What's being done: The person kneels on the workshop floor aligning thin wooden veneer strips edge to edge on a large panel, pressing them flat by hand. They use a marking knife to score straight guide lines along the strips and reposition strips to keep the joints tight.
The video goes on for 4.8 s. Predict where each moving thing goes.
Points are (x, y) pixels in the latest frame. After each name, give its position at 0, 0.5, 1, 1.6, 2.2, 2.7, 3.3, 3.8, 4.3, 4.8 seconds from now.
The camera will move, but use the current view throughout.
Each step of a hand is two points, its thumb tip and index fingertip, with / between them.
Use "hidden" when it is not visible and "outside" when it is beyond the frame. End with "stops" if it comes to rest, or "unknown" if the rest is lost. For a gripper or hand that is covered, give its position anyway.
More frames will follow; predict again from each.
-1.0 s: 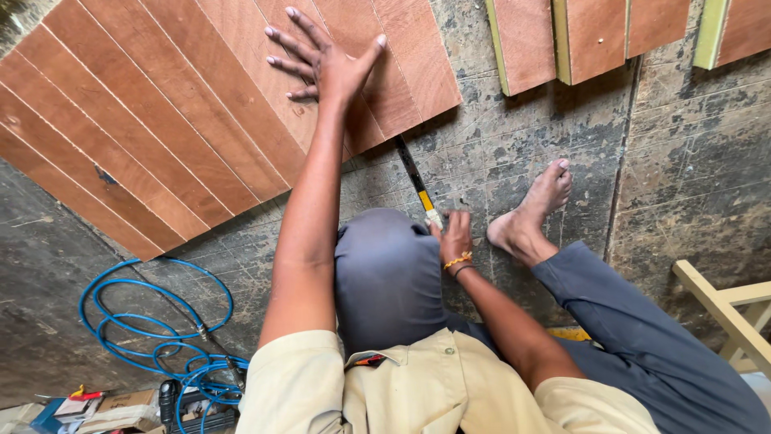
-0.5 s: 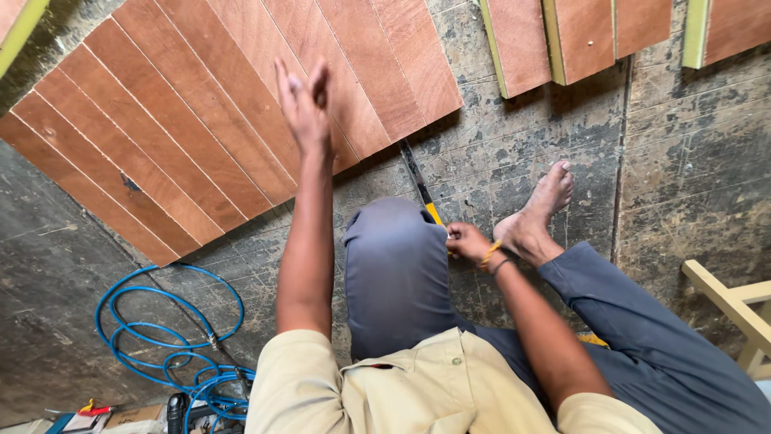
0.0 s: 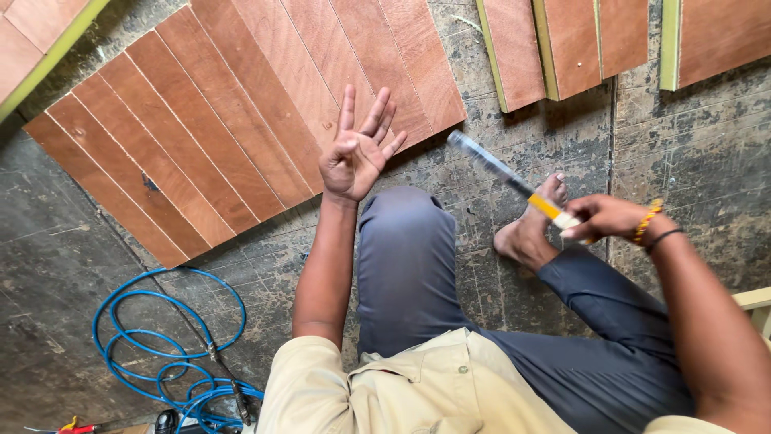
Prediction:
long black blade knife with yellow and white handle: (518, 184) (627, 81) (521, 73) (450, 102) (440, 85) hidden hidden hidden (420, 84) (441, 138)
left hand: (352, 141)/(350, 85) (349, 100)/(344, 67) (379, 116)/(366, 46) (405, 135)/(361, 62) (410, 133)/(363, 62) (410, 134)/(367, 63) (412, 134)/(368, 64) (410, 136)/(370, 64) (411, 137)/(370, 70) (412, 137)/(373, 94)
right hand: (566, 237)/(564, 232) (655, 191)/(652, 173) (535, 168)/(535, 159) (456, 168)/(469, 152) (457, 143)/(462, 126) (400, 23)/outside (388, 7)/outside (399, 35)/(389, 12) (434, 121)/(428, 94) (459, 188)/(454, 161)

